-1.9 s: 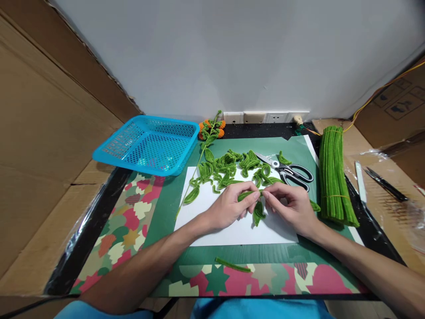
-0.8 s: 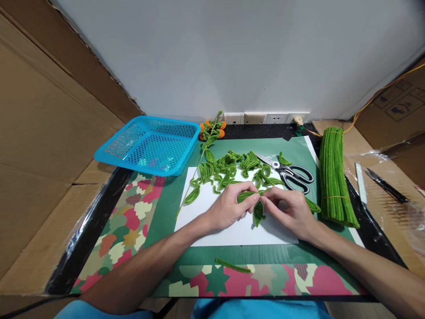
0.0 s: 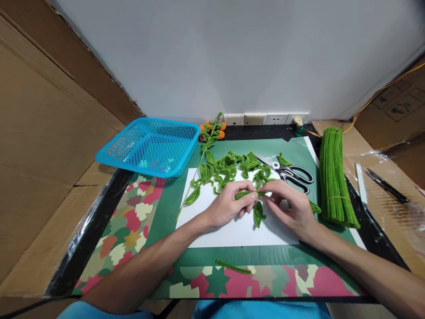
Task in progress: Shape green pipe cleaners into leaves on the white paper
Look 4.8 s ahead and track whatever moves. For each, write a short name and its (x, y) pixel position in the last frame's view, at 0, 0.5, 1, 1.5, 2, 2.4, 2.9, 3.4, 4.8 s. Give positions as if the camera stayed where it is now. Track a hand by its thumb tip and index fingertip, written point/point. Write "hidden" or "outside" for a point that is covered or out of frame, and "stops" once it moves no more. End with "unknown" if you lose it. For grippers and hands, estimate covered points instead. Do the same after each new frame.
green pipe cleaner leaf: (244, 195) (245, 197) (245, 198) (246, 200) (246, 201) (245, 202) (257, 201) (246, 202) (254, 200)
left hand: (260, 195)/(254, 203) (263, 199)/(254, 206) (263, 201)/(255, 209) (262, 202)/(259, 205) (263, 207)/(258, 210) (262, 205)/(260, 208) (256, 203)/(260, 204) (267, 203)/(261, 209) (258, 212)/(257, 215)
right hand: (268, 198)/(261, 193) (268, 201)/(259, 199) (272, 204)/(259, 203) (268, 201)/(261, 202) (267, 206)/(262, 207) (265, 203)/(265, 209) (262, 196)/(266, 206) (268, 206)/(265, 210) (261, 200)/(268, 211)

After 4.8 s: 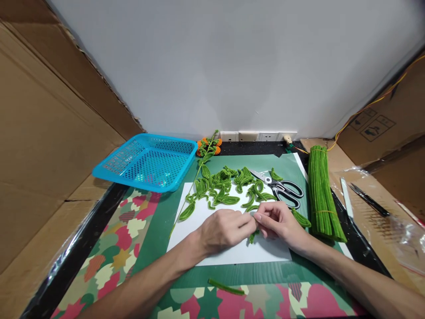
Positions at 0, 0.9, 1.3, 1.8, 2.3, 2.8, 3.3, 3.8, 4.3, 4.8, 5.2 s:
green pipe cleaner leaf: (248, 215) (241, 216) (250, 215) (252, 208) (253, 212) (259, 204) (256, 208) (260, 205) (258, 207) (259, 206) (256, 210)
left hand: (253, 228)/(252, 231) (255, 217)/(253, 218) (254, 226)/(253, 233) (258, 211)/(248, 219) (258, 217)/(247, 221) (258, 209)/(249, 219) (257, 212)/(248, 221) (258, 211)/(250, 220) (258, 213)/(250, 224) (258, 213)/(250, 222) (257, 215)/(252, 226)
right hand: (255, 215)/(262, 226) (261, 215)/(260, 223) (255, 210)/(264, 227) (265, 198)/(270, 213) (258, 202)/(269, 220) (267, 193)/(275, 214) (261, 200)/(270, 219) (267, 194)/(277, 214) (264, 195)/(275, 212) (266, 193)/(275, 212) (261, 198)/(273, 213)

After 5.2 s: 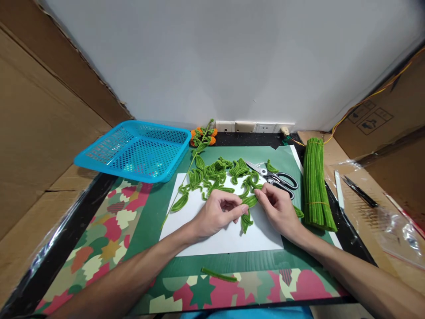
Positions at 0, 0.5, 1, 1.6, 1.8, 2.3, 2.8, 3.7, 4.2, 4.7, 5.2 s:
green pipe cleaner leaf: (250, 202) (248, 196) (236, 206) (235, 209) (236, 213) (249, 202) (253, 207) (245, 207) (245, 208) (240, 199) (244, 202)
left hand: (250, 207)/(245, 218) (247, 199)/(243, 205) (251, 205)/(247, 214) (252, 211)/(250, 216) (248, 212)/(250, 215) (250, 207)/(251, 210) (251, 216)/(249, 224) (258, 210)/(249, 224) (256, 210)/(251, 213) (248, 201)/(244, 203) (253, 203)/(247, 207)
right hand: (255, 190)/(266, 205) (259, 191)/(263, 205) (255, 206)/(252, 211) (255, 211)/(255, 221) (251, 206)/(258, 220) (253, 202)/(259, 213) (255, 203)/(264, 222) (254, 201)/(260, 217) (255, 203)/(268, 218) (250, 199)/(250, 206) (252, 200)/(254, 206)

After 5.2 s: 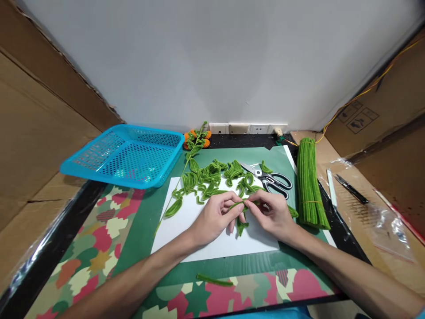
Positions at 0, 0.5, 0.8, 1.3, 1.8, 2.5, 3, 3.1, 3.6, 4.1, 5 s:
green pipe cleaner leaf: (239, 205) (243, 206) (246, 204) (244, 200) (246, 198) (243, 200) (244, 201) (243, 201) (244, 193) (240, 197) (240, 197)
left hand: (248, 205)/(242, 209) (245, 202)/(248, 206) (249, 209)/(246, 220) (252, 208)/(246, 218) (247, 206)/(237, 223) (248, 206)/(239, 227) (244, 206)/(242, 225) (245, 205)/(243, 224) (244, 200)/(245, 220) (244, 200)/(241, 199) (246, 202)/(241, 203)
right hand: (247, 202)/(249, 208) (245, 198)/(250, 202) (249, 197)/(250, 201) (246, 195)/(243, 202) (248, 195)/(243, 199) (243, 198)/(240, 202) (245, 202)/(239, 201) (245, 201)/(240, 200) (247, 194)/(245, 187) (244, 198)/(236, 196) (245, 205)/(235, 193)

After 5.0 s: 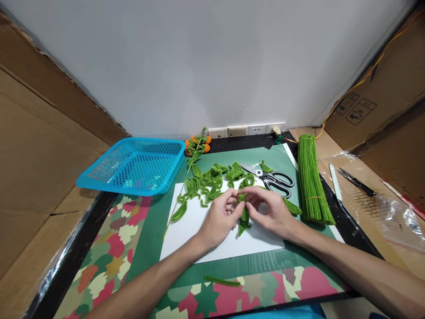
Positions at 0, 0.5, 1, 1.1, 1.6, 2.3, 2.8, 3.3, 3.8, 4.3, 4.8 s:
right hand: (247, 205)/(237, 195) (248, 204)/(239, 198) (247, 201)/(238, 196) (247, 202)/(237, 197) (248, 203)/(240, 199) (247, 204)/(239, 199) (247, 204)/(239, 200) (247, 204)/(240, 202) (247, 205)/(239, 203) (247, 205)/(240, 205) (246, 206)/(241, 208)

